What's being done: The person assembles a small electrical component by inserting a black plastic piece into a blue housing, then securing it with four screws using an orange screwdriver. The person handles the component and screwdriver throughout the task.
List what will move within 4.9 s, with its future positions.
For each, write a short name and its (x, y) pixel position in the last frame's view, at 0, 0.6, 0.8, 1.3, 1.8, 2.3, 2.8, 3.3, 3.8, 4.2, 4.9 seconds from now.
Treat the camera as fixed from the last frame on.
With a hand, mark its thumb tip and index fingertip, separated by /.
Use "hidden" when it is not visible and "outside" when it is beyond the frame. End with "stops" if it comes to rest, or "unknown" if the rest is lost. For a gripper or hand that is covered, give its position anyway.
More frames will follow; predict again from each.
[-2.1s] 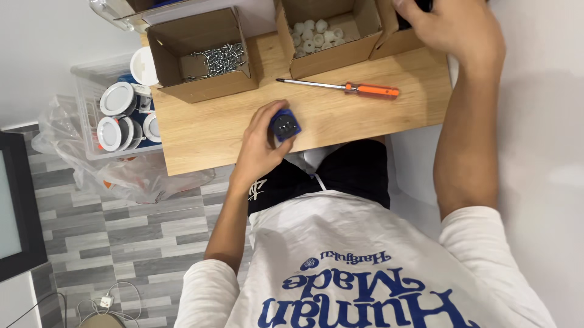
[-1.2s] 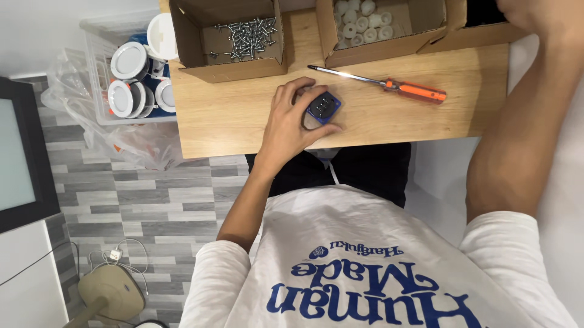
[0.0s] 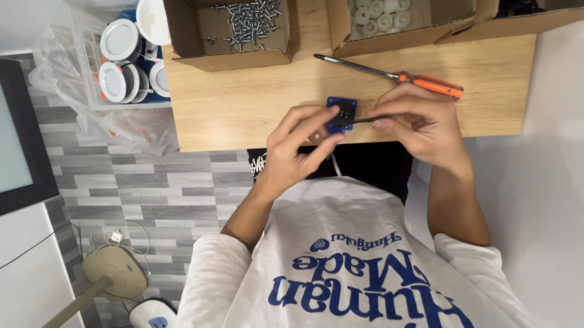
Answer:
black plastic gasket frame: (367, 119) (367, 114) (370, 110) (352, 129) (346, 106) (346, 105) (346, 103) (348, 103) (347, 108) stops
left hand: (345, 139)/(339, 115) (345, 145)/(343, 94) (349, 137)/(343, 95) (342, 138)/(345, 137) (337, 122)/(342, 121) (336, 117)/(342, 117) (337, 118)/(342, 117) (341, 118)/(343, 115) (336, 123)/(342, 123) (333, 124)/(342, 129) (341, 133)/(338, 131)
right hand: (375, 124)/(373, 115) (376, 115)/(376, 113) (384, 112)/(383, 111) (360, 128)/(359, 125) (361, 113)/(359, 113) (363, 113)/(359, 112) (361, 113)/(358, 111) (360, 111)/(357, 111) (362, 116)/(358, 120) (362, 119)/(358, 124) (363, 124)/(359, 125)

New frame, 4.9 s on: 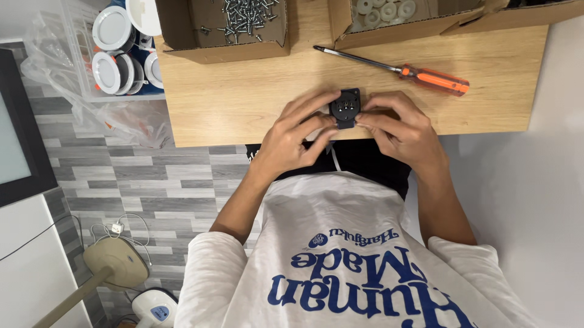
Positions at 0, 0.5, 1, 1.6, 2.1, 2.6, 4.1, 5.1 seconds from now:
blue socket housing with black core: (345, 108) (350, 107) (356, 111) (361, 112) (344, 111) (322, 99) (289, 115) (353, 102)
black plastic gasket frame: (345, 109) (350, 113) (356, 117) (360, 119) (343, 115) (323, 101) (296, 113) hidden
left hand: (339, 132)/(337, 129) (353, 132)/(338, 113) (357, 133)/(353, 101) (355, 111)/(356, 104) (354, 135)/(360, 87) (341, 127)/(327, 85) (310, 139)/(294, 93) (362, 123)/(356, 85)
right hand: (362, 123)/(358, 123) (376, 101)/(369, 93) (373, 106)/(372, 101) (376, 109)/(376, 103) (364, 108)/(365, 97) outside (335, 119)/(350, 85) (351, 125)/(363, 84)

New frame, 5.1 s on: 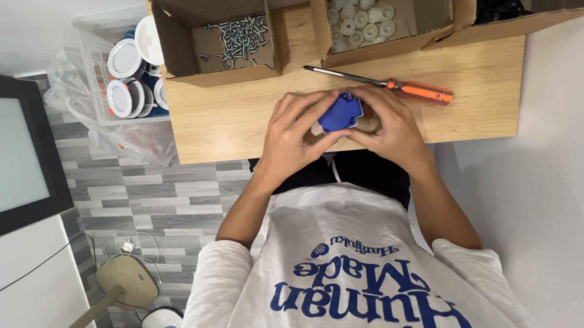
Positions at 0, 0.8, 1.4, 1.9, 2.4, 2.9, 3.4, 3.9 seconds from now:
white square plastic base: (345, 118) (344, 117) (341, 116) (338, 115) (334, 120) (337, 117) (335, 120) (328, 117)
small white round plastic plug: hidden hidden hidden hidden hidden hidden (358, 3) (385, 86)
left hand: (351, 132)/(340, 97) (351, 137)/(344, 100) (352, 135)/(345, 106) (351, 133)/(342, 105) (351, 134)/(340, 108) (353, 143)/(339, 93) (351, 139)/(340, 100) (346, 142)/(324, 98)
right hand: (343, 135)/(351, 96) (342, 133)/(351, 95) (340, 131)/(350, 97) (345, 135)/(351, 97) (355, 28)/(361, 13) (345, 17)/(348, 16) (370, 22)/(376, 24) (387, 99)/(388, 92)

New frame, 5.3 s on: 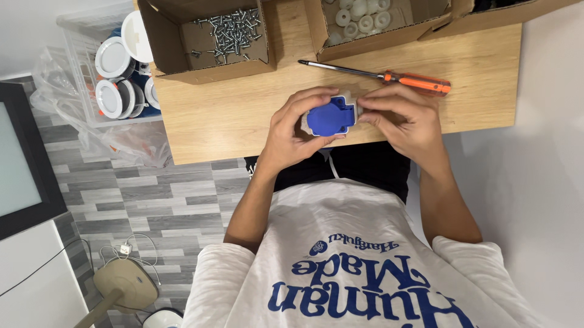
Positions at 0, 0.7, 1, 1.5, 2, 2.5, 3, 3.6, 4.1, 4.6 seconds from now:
blue socket housing with black core: (329, 118) (331, 132) (318, 136) (316, 152) (332, 159) (322, 133) (324, 133) (327, 114) (323, 111) (320, 114)
white square plastic base: (332, 113) (337, 113) (328, 123) (326, 136) (324, 134) (319, 133) (320, 136) (325, 119) (320, 116) (316, 117)
small white round plastic plug: (359, 109) (354, 111) (346, 121) (345, 137) (349, 128) hidden hidden hidden hidden hidden
orange screwdriver: (389, 77) (389, 77) (389, 77) (389, 77) (389, 77) (389, 81) (394, 94) (271, 21) (256, 21) (343, 27)
small silver screw: hidden hidden hidden hidden hidden hidden hidden hidden (205, 25) (221, 26)
left hand: (350, 139)/(333, 101) (346, 144)/(336, 122) (336, 152)/(321, 124) (335, 170)/(319, 139) (336, 165)/(348, 168) (331, 145)/(326, 124) (333, 150)/(327, 124) (339, 138)/(331, 101) (334, 133)/(327, 98) (297, 122)/(275, 99)
right hand: (359, 117)/(360, 106) (369, 108)/(364, 120) (370, 134)/(378, 104) (352, 148)/(349, 135) (361, 115)/(360, 149) (403, 104)/(412, 83) (433, 102)/(466, 91) (301, 35)/(315, 21) (281, 31)/(288, 19) (418, 49)/(445, 22)

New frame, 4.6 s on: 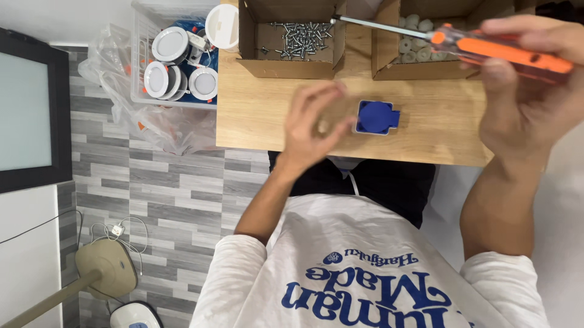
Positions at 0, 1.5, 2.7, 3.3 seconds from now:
orange screwdriver: (441, 38) (496, 115) (462, 82) (434, 83)
small silver screw: (333, 20) (348, 84) (409, 108) hidden
left hand: (355, 122)/(342, 97) (351, 96)/(352, 85) (403, 146)/(399, 108) (402, 145)/(395, 110)
right hand: (503, 66)/(533, 48) (583, 151)/(553, 122) (495, 81)/(497, 71) (438, 86)/(483, 41)

